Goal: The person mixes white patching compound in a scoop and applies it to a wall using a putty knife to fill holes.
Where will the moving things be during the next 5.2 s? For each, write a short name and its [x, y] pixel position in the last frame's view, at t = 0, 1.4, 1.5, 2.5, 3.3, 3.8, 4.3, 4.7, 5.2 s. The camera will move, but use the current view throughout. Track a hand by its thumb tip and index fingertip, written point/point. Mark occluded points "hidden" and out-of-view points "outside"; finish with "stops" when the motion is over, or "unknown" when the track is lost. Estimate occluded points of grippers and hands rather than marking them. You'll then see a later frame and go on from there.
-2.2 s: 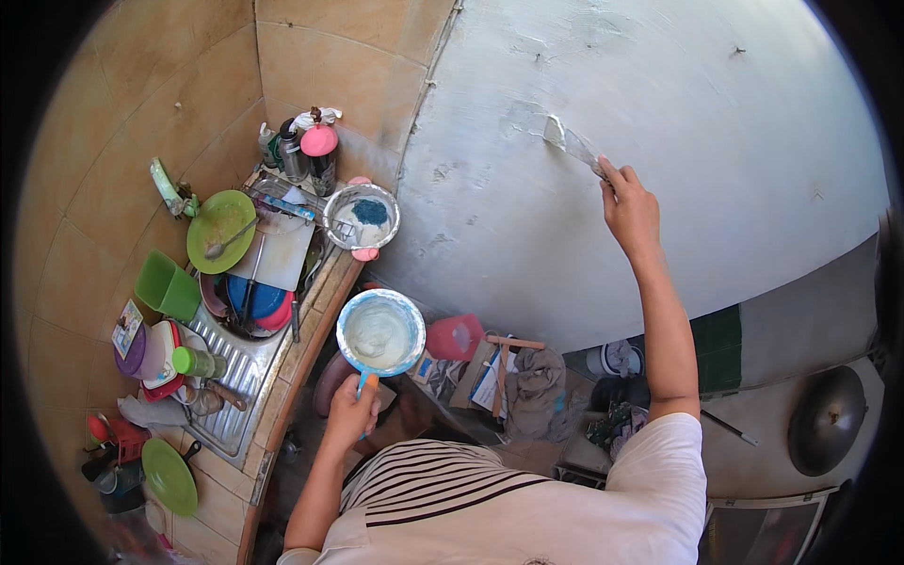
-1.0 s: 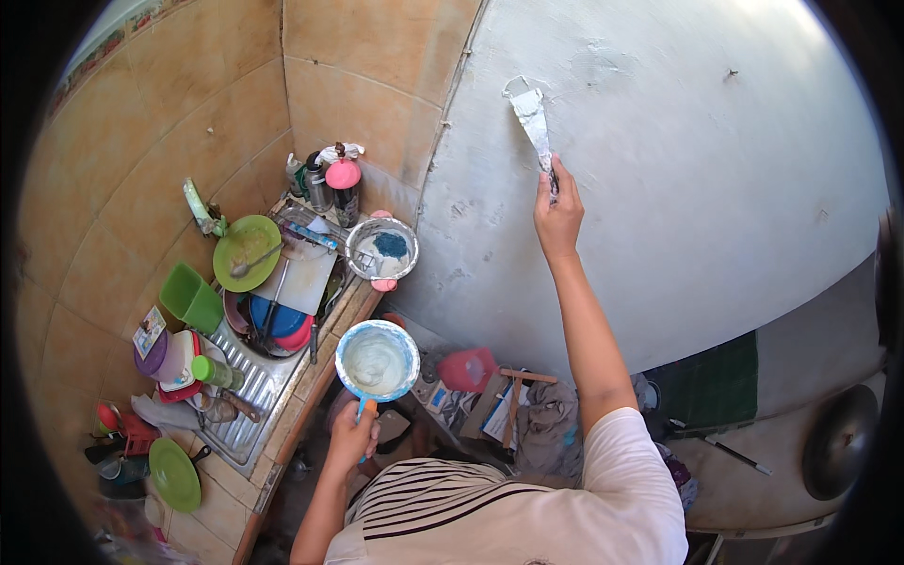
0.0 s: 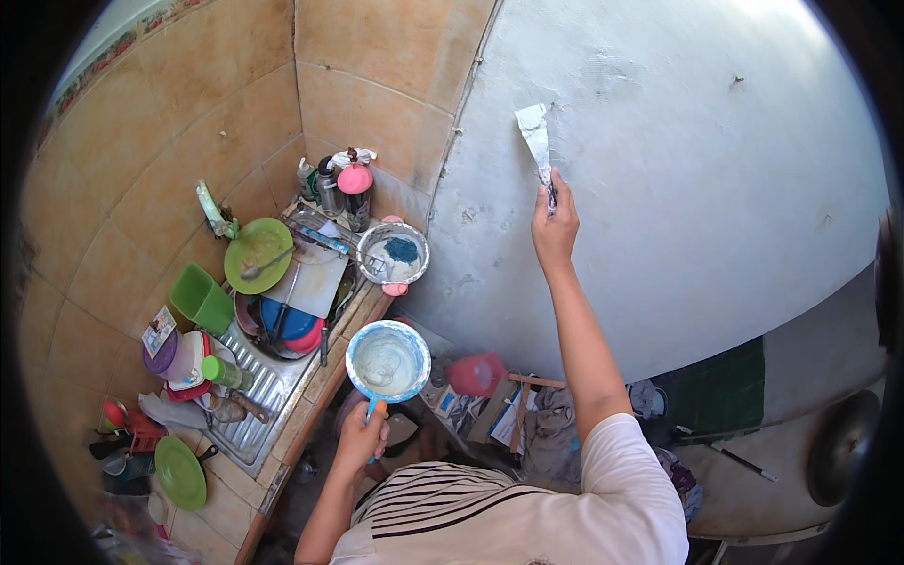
metal putty knife: [538, 141] [544, 158] [543, 162] [581, 130] [599, 157] [581, 94] [595, 124] [597, 142] [598, 137]
right hand: [544, 192]/[554, 172] [551, 199]/[561, 182] [552, 205]/[561, 187] [586, 179]/[596, 162] [606, 203]/[616, 186] [599, 157]/[597, 120] [609, 188]/[608, 156] [613, 204]/[610, 170] [609, 194]/[609, 163]

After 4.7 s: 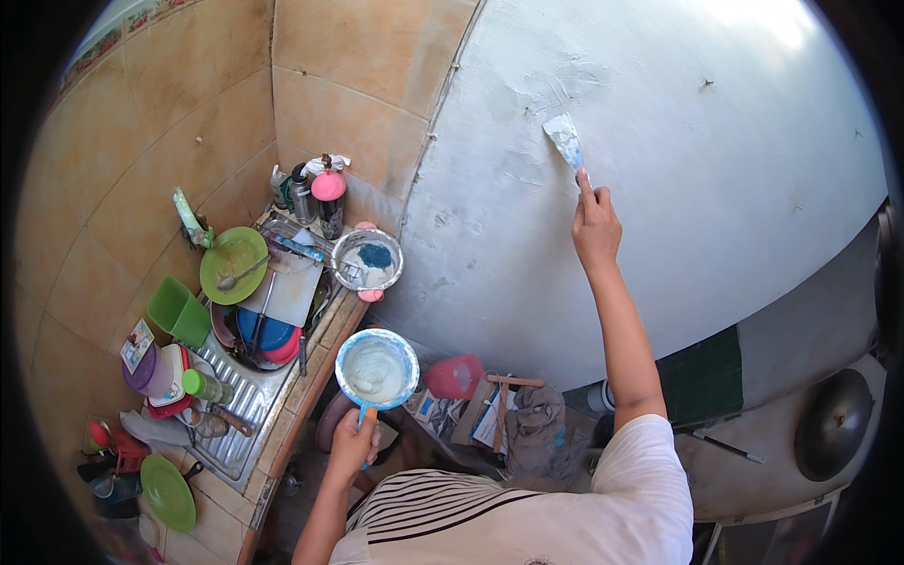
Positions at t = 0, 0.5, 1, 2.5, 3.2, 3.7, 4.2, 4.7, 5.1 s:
metal putty knife: [568, 145] [568, 140] [557, 121] [580, 157] [582, 123] [612, 123] [614, 112] [552, 70] [558, 76]
blue plastic scoop of compound: [377, 371] [377, 367] [396, 357] [382, 344] [385, 342] [381, 339] [384, 335] [384, 332] [367, 337]
left hand: [374, 413]/[375, 426] [374, 408]/[374, 422] [391, 399]/[393, 411] [374, 386]/[376, 397] [375, 382]/[375, 394] [372, 378]/[372, 392] [374, 375]/[375, 389] [374, 375]/[374, 386] [360, 379]/[362, 391]
right hand: [584, 204]/[581, 172] [580, 195]/[579, 165] [568, 183]/[571, 150] [602, 218]/[596, 186] [607, 186]/[600, 153] [639, 183]/[631, 151] [633, 172]/[629, 142] [564, 133]/[563, 98] [573, 143]/[570, 107]

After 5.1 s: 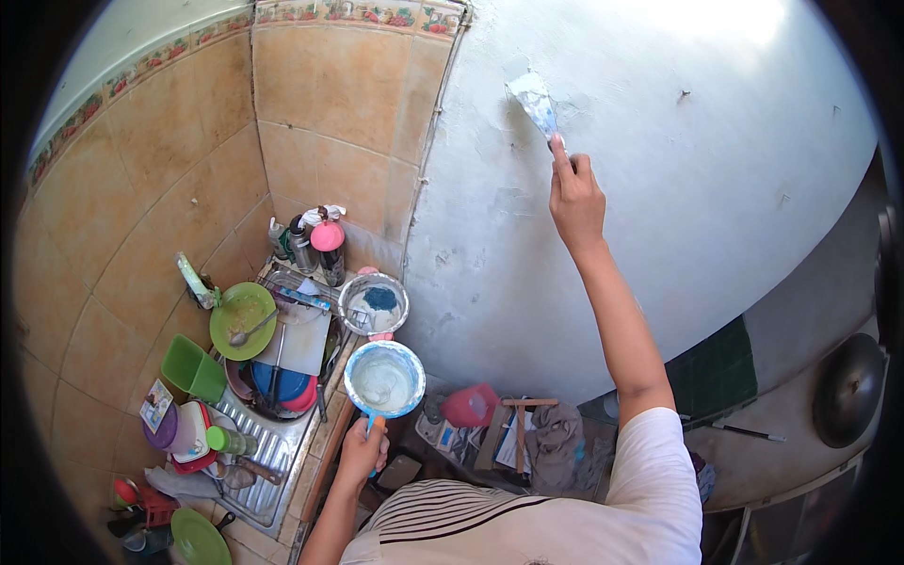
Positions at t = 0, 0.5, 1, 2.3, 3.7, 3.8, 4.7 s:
metal putty knife: [538, 107] [559, 127] [546, 145] [555, 179] [528, 218] [531, 241] [506, 229]
blue plastic scoop of compound: [384, 381] [396, 381] [404, 380] [397, 378] stops
right hand: [560, 172]/[553, 138] [581, 189]/[578, 156] [572, 201]/[563, 170] [573, 233]/[570, 205] [540, 263]/[541, 242] [542, 283]/[542, 263] [521, 268]/[523, 249]

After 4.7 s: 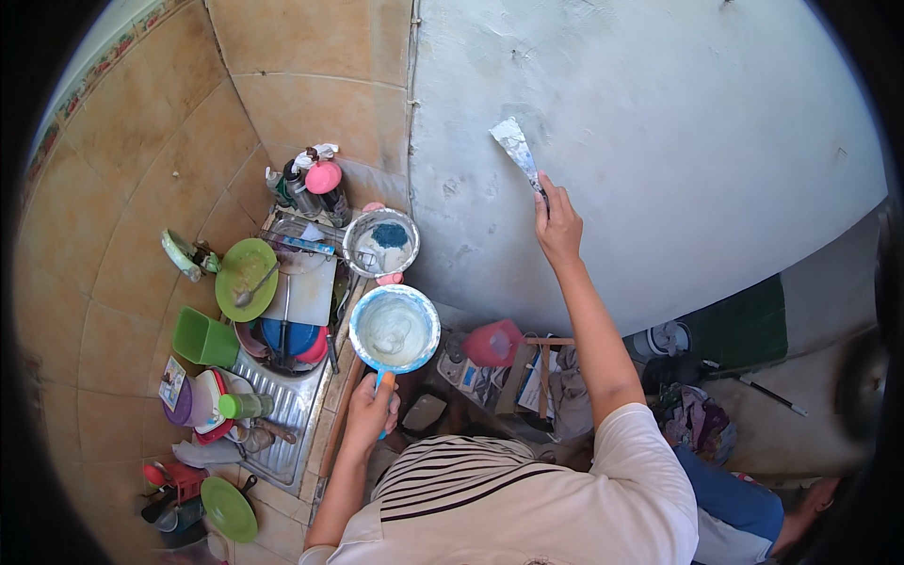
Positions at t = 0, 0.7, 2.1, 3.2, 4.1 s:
metal putty knife: [520, 153] [539, 158] [555, 172] [568, 121] [532, 155]
blue plastic scoop of compound: [394, 331] [396, 335] [410, 330] stops
left hand: [391, 376]/[394, 389] [393, 380]/[398, 393] [406, 374]/[410, 388] [413, 383]/[417, 392] [408, 381]/[412, 392]
right hand: [539, 197]/[540, 175] [559, 196]/[561, 177] [584, 215]/[582, 191] [626, 128]/[601, 115] [591, 153]/[560, 146]

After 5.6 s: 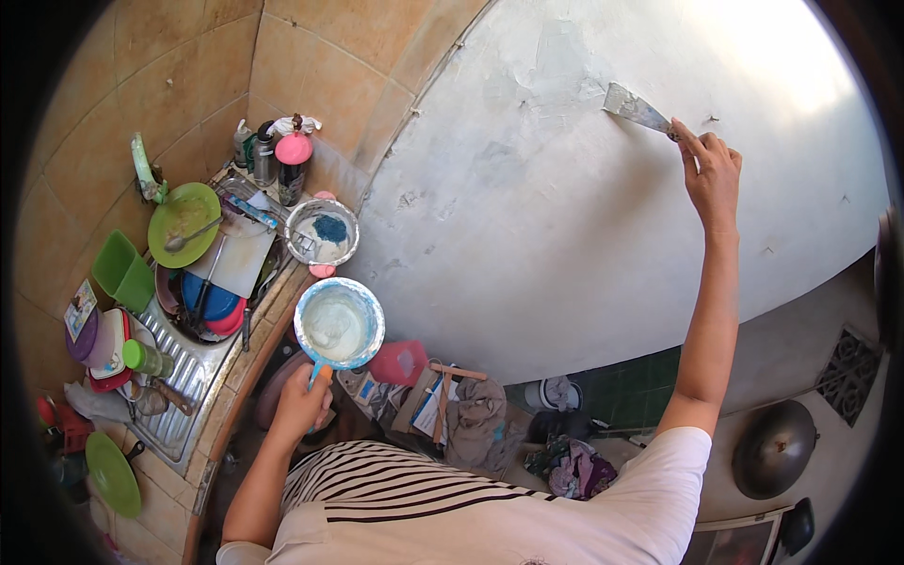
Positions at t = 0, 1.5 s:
metal putty knife: [638, 112] [544, 71]
right hand: [686, 144]/[675, 121] [598, 82]/[582, 68]

